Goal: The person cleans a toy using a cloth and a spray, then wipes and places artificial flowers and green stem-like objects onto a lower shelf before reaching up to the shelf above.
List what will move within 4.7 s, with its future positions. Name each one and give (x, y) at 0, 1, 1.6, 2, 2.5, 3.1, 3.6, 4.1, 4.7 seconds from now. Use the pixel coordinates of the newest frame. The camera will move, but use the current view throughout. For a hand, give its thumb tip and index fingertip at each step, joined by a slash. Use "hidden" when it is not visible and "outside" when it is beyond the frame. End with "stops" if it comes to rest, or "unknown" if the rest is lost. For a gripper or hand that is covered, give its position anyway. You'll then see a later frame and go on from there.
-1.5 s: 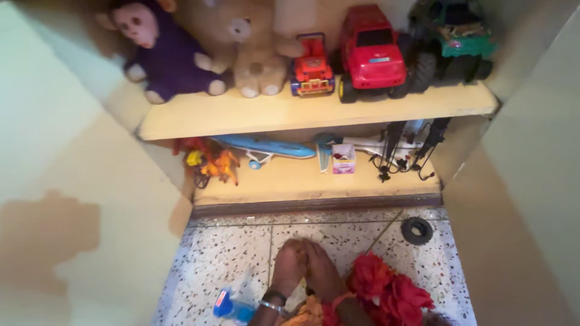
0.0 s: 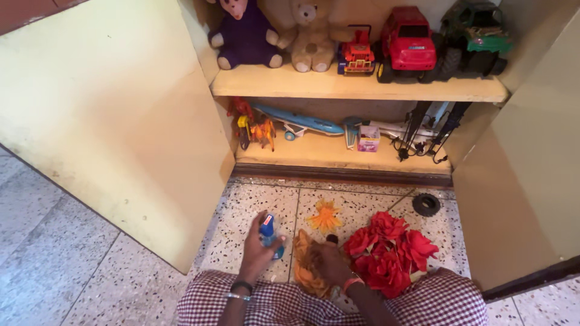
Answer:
blue spray bottle: (271, 239) (292, 264) (294, 251) (280, 243) (275, 242) (282, 238) (282, 278) (278, 287) (284, 278)
green branched artificial flower stem: (367, 226) (348, 237) (345, 224) (336, 226) (340, 222) (345, 172) (347, 251) (346, 247) (334, 246)
left hand: (284, 238)/(266, 212) (310, 235)/(307, 230) (315, 213)/(313, 222) (297, 209)/(293, 214) (289, 206)/(289, 205) (302, 200)/(300, 209) (326, 249)/(319, 253) (328, 265)/(310, 274) (322, 242)/(322, 241)
right hand: (317, 262)/(310, 256) (335, 239)/(339, 225) (343, 223)/(343, 209) (349, 239)/(332, 213) (342, 230)/(333, 221) (342, 172)/(338, 159) (350, 244)/(347, 235) (354, 236)/(346, 229) (333, 243)/(329, 240)

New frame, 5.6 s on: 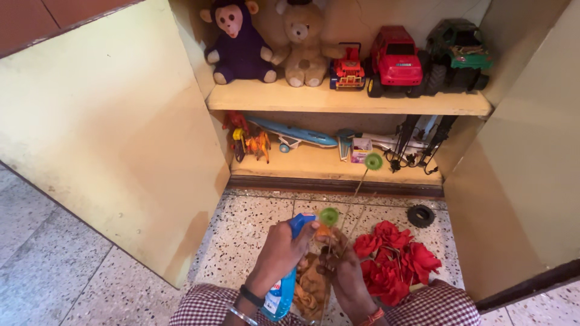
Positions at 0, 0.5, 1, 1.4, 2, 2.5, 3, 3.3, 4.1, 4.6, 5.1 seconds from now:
blue spray bottle: (286, 270) (282, 267) (290, 261) (295, 246) (292, 225) (296, 196) (293, 195) (285, 196) (261, 242) (259, 248) (259, 248)
orange cloth: (310, 286) (310, 286) (310, 286) (310, 286) (310, 286) (310, 286) (310, 286) (310, 286) (310, 286) (314, 274) (283, 185)
green branched artificial flower stem: (335, 243) (345, 236) (344, 227) (342, 216) (362, 218) (342, 199) (322, 196) (332, 206) (343, 204) (354, 207) (355, 199)
left hand: (316, 224)/(311, 241) (313, 213)/(307, 236) (320, 212)/(311, 236) (331, 200)/(323, 219) (322, 171)/(323, 189) (331, 132)/(327, 167) (328, 144)/(320, 171) (304, 154)/(308, 159) (274, 231)/(258, 222) (319, 261)/(314, 239) (287, 195)/(274, 183)
right hand: (327, 259)/(334, 229) (338, 232)/(335, 224) (345, 208)/(336, 212) (339, 206)/(338, 187) (357, 185)/(366, 152) (330, 132)/(324, 106) (326, 129)/(320, 106) (317, 136)/(315, 135) (359, 142)/(354, 151) (362, 153)/(370, 142) (401, 143)/(398, 137)

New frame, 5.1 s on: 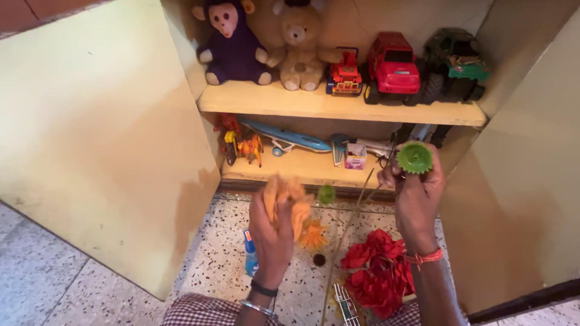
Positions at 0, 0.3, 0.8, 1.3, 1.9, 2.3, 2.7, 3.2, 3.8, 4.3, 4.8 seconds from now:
orange cloth: (286, 205) (390, 171) (368, 170) (369, 178) (381, 129) (291, 109) (300, 136) (372, 188) (348, 176) (351, 211) (345, 224)
green branched artificial flower stem: (355, 210) (359, 216) (334, 224) (339, 213) (334, 211) (326, 206) (372, 201) (377, 195) (369, 195) (381, 197) (370, 196)
left hand: (284, 204)/(271, 191) (371, 168)/(370, 125) (350, 169)/(348, 148) (358, 177)/(351, 144) (363, 125)/(361, 104) (297, 114)/(287, 87) (293, 125)/(290, 90) (365, 176)/(363, 163) (348, 153)/(336, 141) (361, 201)/(356, 193) (355, 212)/(350, 227)
right hand: (403, 153)/(400, 147) (363, 187)/(367, 169) (365, 185)/(356, 175) (356, 170)/(362, 157) (324, 190)/(323, 175) (327, 178)/(320, 165) (398, 165)/(378, 167) (383, 168)/(371, 162) (367, 174)/(354, 164) (400, 172)/(374, 166) (376, 176)/(366, 171)

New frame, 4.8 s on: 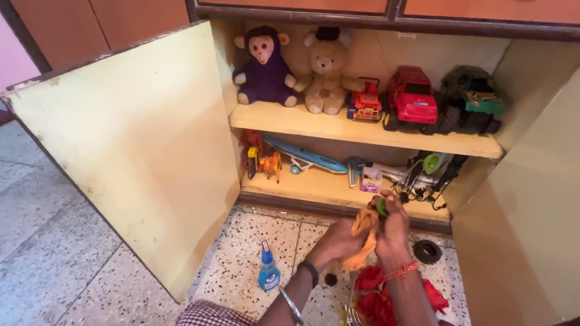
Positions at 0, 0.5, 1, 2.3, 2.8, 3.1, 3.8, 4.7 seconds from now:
orange cloth: (362, 237) (332, 230) (357, 250) (359, 240) (355, 227) (349, 234) (360, 244) (362, 239)
green branched artificial flower stem: (384, 216) (381, 221) (386, 215) (380, 198) (375, 192) (378, 204) (399, 204) (393, 196)
left hand: (370, 229)/(363, 244) (326, 206)/(334, 211) (360, 240)/(362, 238) (363, 229)/(357, 216) (356, 214)/(355, 204) (353, 221)/(350, 215) (360, 236)/(357, 232) (366, 227)/(365, 220)
right hand: (391, 197)/(381, 191) (392, 199)/(380, 195) (422, 191)/(405, 183) (389, 194)/(366, 187) (378, 187)/(371, 186) (386, 189)/(384, 192) (392, 202)/(389, 196) (390, 202)/(386, 186)

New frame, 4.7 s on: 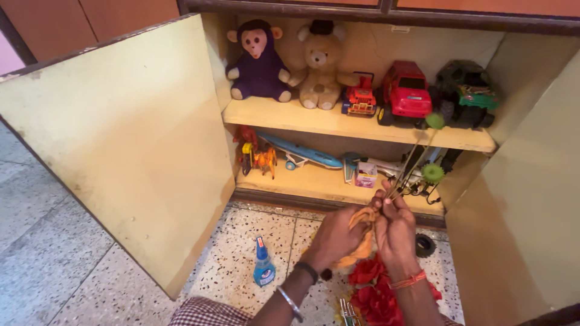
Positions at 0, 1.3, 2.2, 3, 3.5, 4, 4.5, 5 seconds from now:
orange cloth: (360, 235) (351, 247) (355, 246) (333, 249) (337, 243) (343, 238) (333, 255) (335, 260)
green branched artificial flower stem: (391, 192) (392, 192) (383, 186) (401, 176) (402, 176) (399, 171) (409, 183) (407, 176)
left hand: (364, 223)/(363, 216) (352, 234)/(358, 226) (352, 235)/(355, 219) (342, 236)/(341, 231) (349, 228)/(348, 227) (348, 226)/(346, 214) (335, 246)/(337, 236) (343, 247)/(342, 245)
right hand: (388, 198)/(384, 182) (383, 198)/(406, 174) (376, 199)/(385, 178) (401, 184)/(401, 172) (382, 194)/(380, 185) (364, 203)/(371, 200) (394, 190)/(405, 191) (384, 199)/(384, 185)

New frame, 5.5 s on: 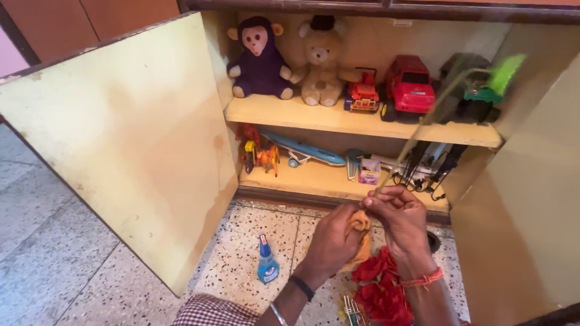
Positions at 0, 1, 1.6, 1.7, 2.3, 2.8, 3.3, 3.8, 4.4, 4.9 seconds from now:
orange cloth: (359, 237) (343, 243) (341, 254) (337, 262) (352, 234) (354, 235) (346, 217) (339, 210) (347, 211) (338, 206)
green branched artificial flower stem: (400, 161) (408, 163) (406, 158) (404, 166) (364, 177) (369, 181) (349, 182) (346, 181) (349, 183) (359, 185)
left hand: (358, 226)/(362, 207) (345, 232)/(346, 217) (340, 239)/(348, 235) (345, 247)/(348, 246) (348, 217)/(354, 203) (354, 218)/(358, 211) (357, 187)/(345, 167) (354, 181)/(352, 170) (365, 184)/(363, 171) (331, 162)/(331, 157)
right hand: (373, 200)/(381, 190) (363, 206)/(363, 194) (378, 190)/(379, 184) (394, 180)/(390, 171) (361, 185)/(360, 177) (368, 179)/(364, 161) (356, 194)/(353, 177) (350, 202)/(368, 165) (355, 196)/(362, 162) (354, 199)/(361, 166)

